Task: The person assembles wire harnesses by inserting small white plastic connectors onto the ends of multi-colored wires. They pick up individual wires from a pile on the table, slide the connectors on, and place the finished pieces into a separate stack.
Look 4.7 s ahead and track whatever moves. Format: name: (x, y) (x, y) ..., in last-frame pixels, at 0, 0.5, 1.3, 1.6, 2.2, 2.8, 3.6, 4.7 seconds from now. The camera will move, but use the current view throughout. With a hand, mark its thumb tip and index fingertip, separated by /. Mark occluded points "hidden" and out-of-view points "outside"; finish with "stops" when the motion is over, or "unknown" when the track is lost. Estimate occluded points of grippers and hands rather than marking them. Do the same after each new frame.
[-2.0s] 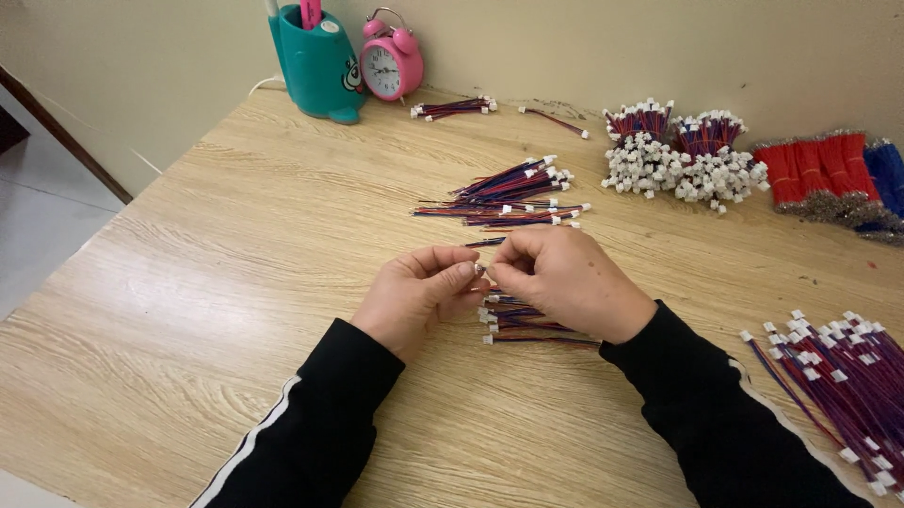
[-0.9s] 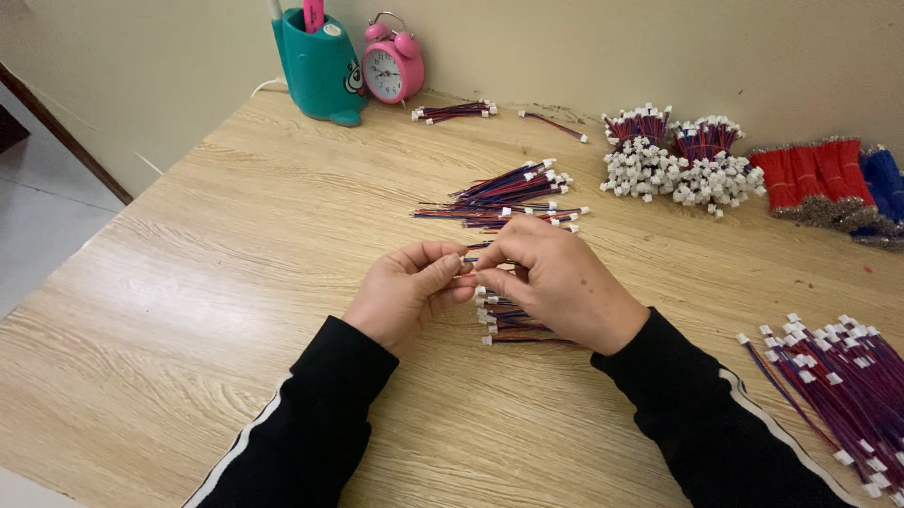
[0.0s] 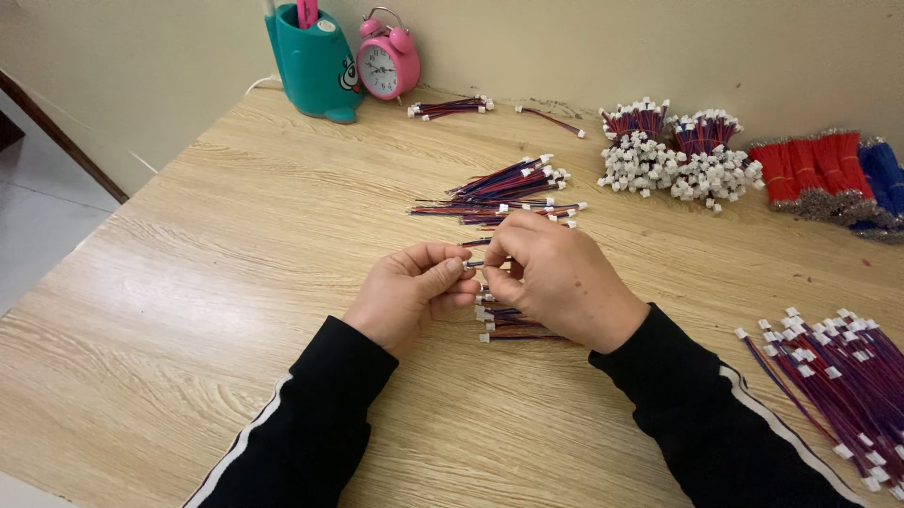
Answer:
red and blue wire harness: (482, 264) (481, 267) (527, 286) (527, 286) (527, 286) (527, 286) hidden hidden
red and blue wire harness: (477, 241) (477, 241) (511, 236) (519, 226) (506, 208) (486, 243) (482, 268) (478, 261)
left hand: (458, 261)/(465, 256) (465, 264)/(470, 258) (477, 285)/(484, 276) (475, 284)/(484, 276) (462, 248)/(460, 208) (468, 252)/(475, 252) (471, 269)/(478, 271) (461, 261)/(463, 260)
right hand: (490, 269)/(500, 272) (493, 269)/(501, 269) (569, 235)/(564, 220) (571, 235)/(568, 226) (539, 205)/(532, 196) (502, 244)/(485, 244) (485, 265)/(485, 271) (488, 262)/(484, 264)

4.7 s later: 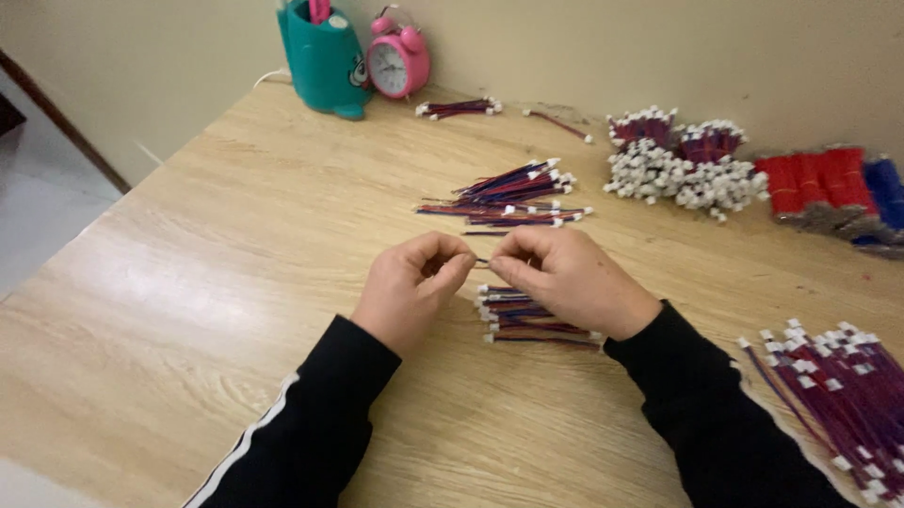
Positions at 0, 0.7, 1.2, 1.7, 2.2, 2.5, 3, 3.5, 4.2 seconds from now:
left hand: (469, 260)/(470, 259) (411, 282)/(401, 267) (456, 260)/(455, 251) (460, 260)/(466, 250) (461, 264)/(467, 252) (465, 267)/(469, 256) (469, 270)/(471, 259) (458, 262)/(462, 249) (462, 264)/(465, 252)
right hand: (496, 262)/(492, 264) (493, 269)/(491, 273) (493, 271)/(493, 274) (497, 270)/(497, 273) (493, 268)/(498, 276) (496, 273)/(502, 277) (489, 274)/(495, 282) (486, 269)/(488, 273) (493, 269)/(505, 274)

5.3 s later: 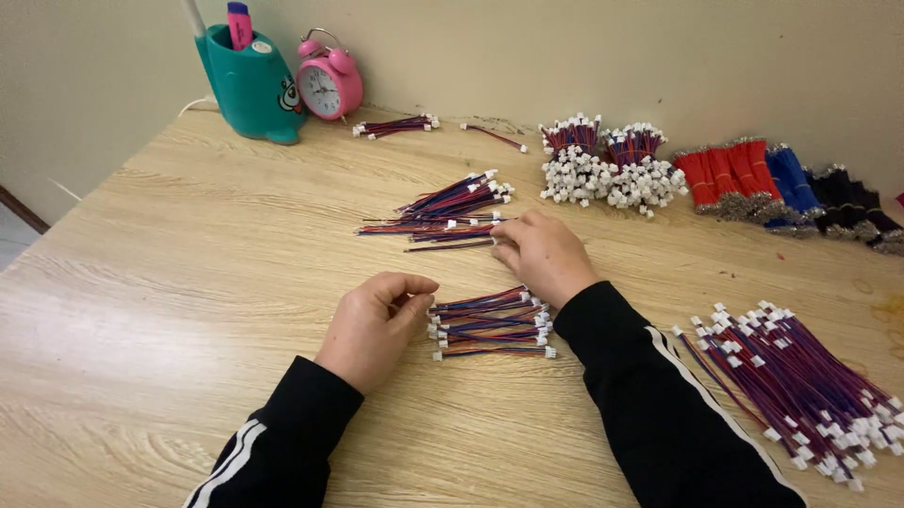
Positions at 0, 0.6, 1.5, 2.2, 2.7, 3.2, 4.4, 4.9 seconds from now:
red and blue wire harness: (453, 246) (419, 270) (417, 289) (419, 271) (416, 275) (415, 283) stops
left hand: (426, 299)/(434, 289) (422, 278)/(405, 232) (409, 282)/(414, 280) (404, 273)/(409, 274) (375, 263)/(381, 253) (346, 321)/(330, 309) (394, 270)/(410, 274) (396, 273)/(409, 283)
right hand: (497, 254)/(492, 237) (447, 265)/(436, 264) (428, 283)/(432, 287) (446, 262)/(438, 269) (434, 268)/(432, 273) (437, 282)/(437, 290) stops

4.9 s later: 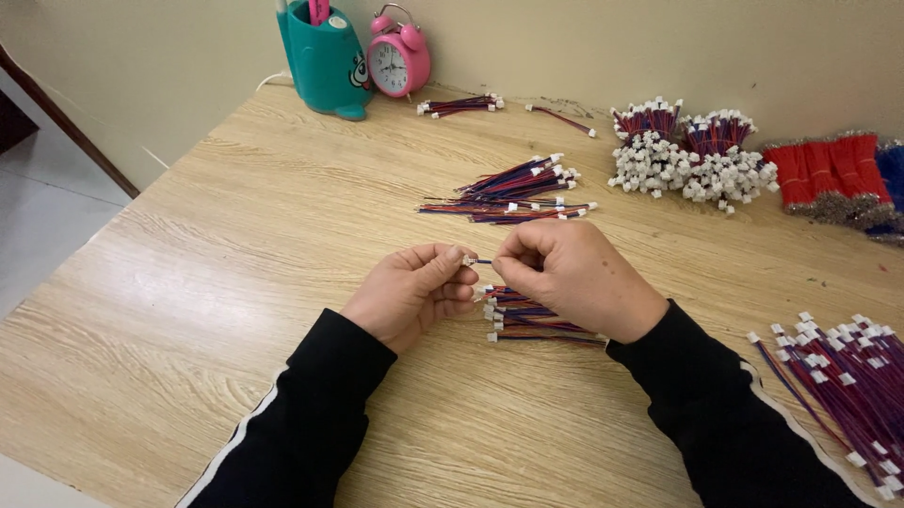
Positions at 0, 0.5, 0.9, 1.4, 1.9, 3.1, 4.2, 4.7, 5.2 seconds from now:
red and blue wire harness: (487, 262) (487, 263) (490, 271) (483, 258) (486, 262) (484, 260) (558, 282) stops
red and blue wire harness: hidden hidden hidden hidden hidden hidden (520, 220) (561, 237) (560, 240)
left hand: (458, 251)/(470, 262) (461, 251)/(471, 264) (465, 261)/(471, 274) (460, 251)/(466, 260) (463, 250)/(468, 267) (466, 248)/(473, 270) (497, 259)/(502, 245) (566, 244)/(562, 215) (503, 254)/(509, 261)
right hand: (499, 268)/(504, 275) (498, 266)/(504, 275) (493, 270)/(503, 276) (490, 257)/(484, 254) (492, 266)/(504, 272) (491, 260)/(497, 272) (556, 227)/(560, 223) (577, 241)/(569, 235) (616, 245)/(610, 231)

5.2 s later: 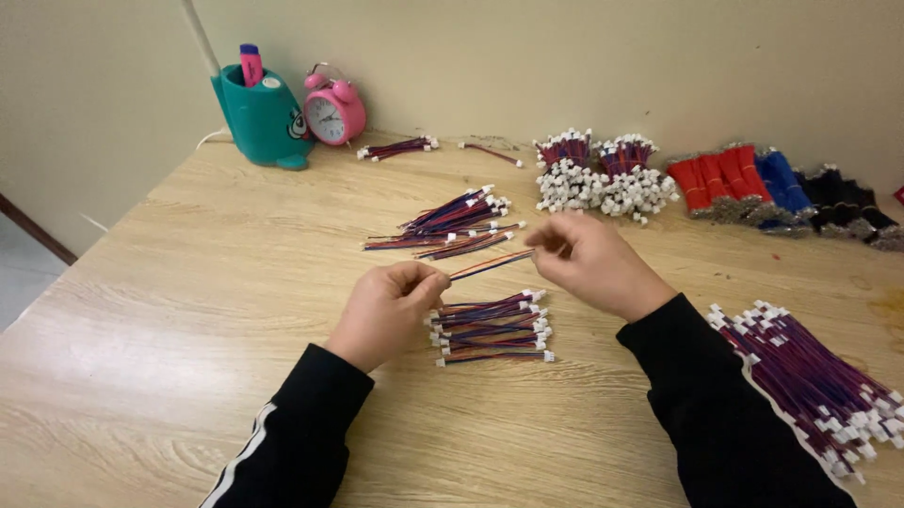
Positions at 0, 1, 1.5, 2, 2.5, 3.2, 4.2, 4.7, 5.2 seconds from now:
red and blue wire harness: (489, 264) (467, 281) (465, 282) (469, 281) (466, 288) (462, 291) stops
left hand: (440, 282)/(447, 288) (455, 282)/(457, 281) (450, 279)/(454, 277) (358, 337)/(359, 315) (424, 293)/(421, 283) (447, 292)/(451, 290) (425, 275)/(439, 268) (433, 278)/(441, 267) (434, 278)/(446, 273)
right hand: (537, 263)/(532, 251) (479, 281)/(472, 284) (475, 284)/(468, 285) (481, 287)/(477, 288) (474, 291)/(474, 297) (468, 298)/(473, 300) (471, 299)/(477, 301) (465, 307)/(471, 308) (468, 298)/(473, 300)

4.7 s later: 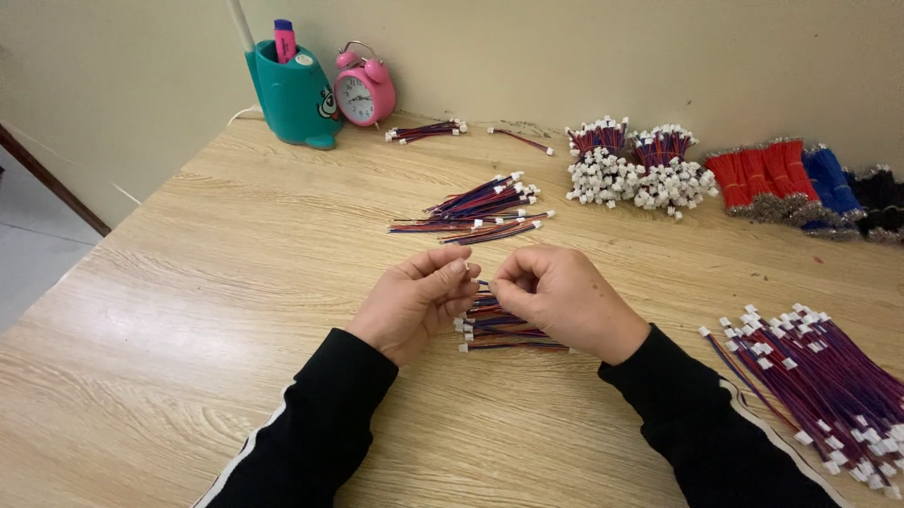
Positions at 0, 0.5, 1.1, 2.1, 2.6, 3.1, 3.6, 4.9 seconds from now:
left hand: (461, 262)/(468, 252) (461, 262)/(473, 259) (469, 265)/(478, 265) (473, 267)/(481, 266) (472, 266)/(479, 265) (468, 262)/(475, 264) (459, 259)/(467, 260) (474, 278)/(477, 270)
right hand: (493, 294)/(498, 295) (496, 284)/(501, 287) (497, 283)/(502, 286) (496, 283)/(495, 286) (492, 279)/(495, 286) (492, 274)/(484, 276) (485, 279)/(491, 284) (504, 276)/(509, 264)

